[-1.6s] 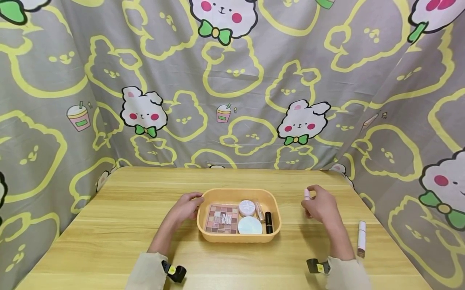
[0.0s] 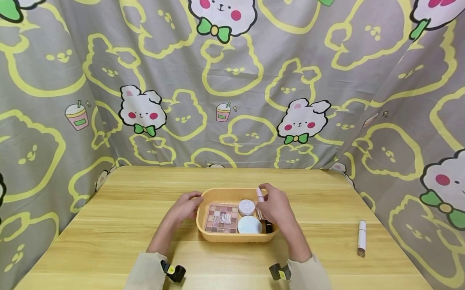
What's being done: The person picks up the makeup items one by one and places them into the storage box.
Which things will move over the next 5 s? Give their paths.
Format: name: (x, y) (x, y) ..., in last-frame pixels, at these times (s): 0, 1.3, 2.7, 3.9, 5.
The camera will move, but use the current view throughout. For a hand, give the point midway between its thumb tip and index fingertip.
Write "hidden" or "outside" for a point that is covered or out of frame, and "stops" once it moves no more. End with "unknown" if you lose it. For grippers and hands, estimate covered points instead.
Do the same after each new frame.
pink lip gloss tube: (261, 198) (242, 208) (241, 213) stops
right hand: (260, 197) (242, 211) (241, 217) (240, 214) (242, 209)

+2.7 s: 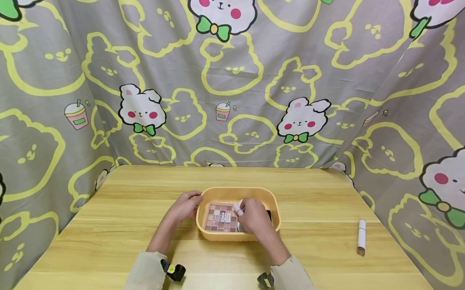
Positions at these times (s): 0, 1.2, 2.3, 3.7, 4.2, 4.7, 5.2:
right hand: (241, 216) (240, 214) (242, 209) (279, 194) (296, 196) (318, 199) (331, 201)

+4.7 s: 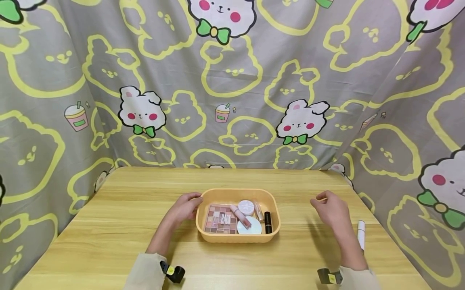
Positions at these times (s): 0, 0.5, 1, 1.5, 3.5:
right hand: (317, 200) (330, 202) (345, 205) (357, 210) unknown

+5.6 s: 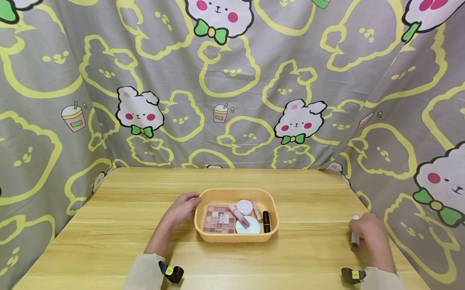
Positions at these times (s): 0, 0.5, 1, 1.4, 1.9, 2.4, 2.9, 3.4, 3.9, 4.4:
long white makeup tube with brown end: hidden (346, 223) (328, 214) (314, 208) (295, 201) (272, 197) (250, 202) (239, 209) (234, 212) (234, 214)

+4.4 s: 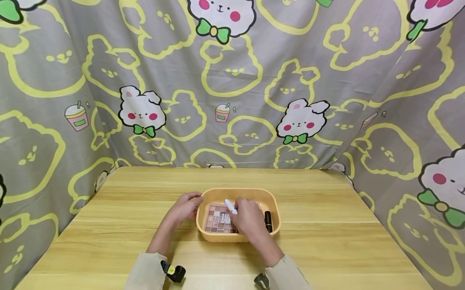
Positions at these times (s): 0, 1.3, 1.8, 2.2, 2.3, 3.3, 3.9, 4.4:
right hand: (231, 215) (236, 218) (238, 214) (242, 204) (244, 201) (279, 190) (275, 200) (274, 201)

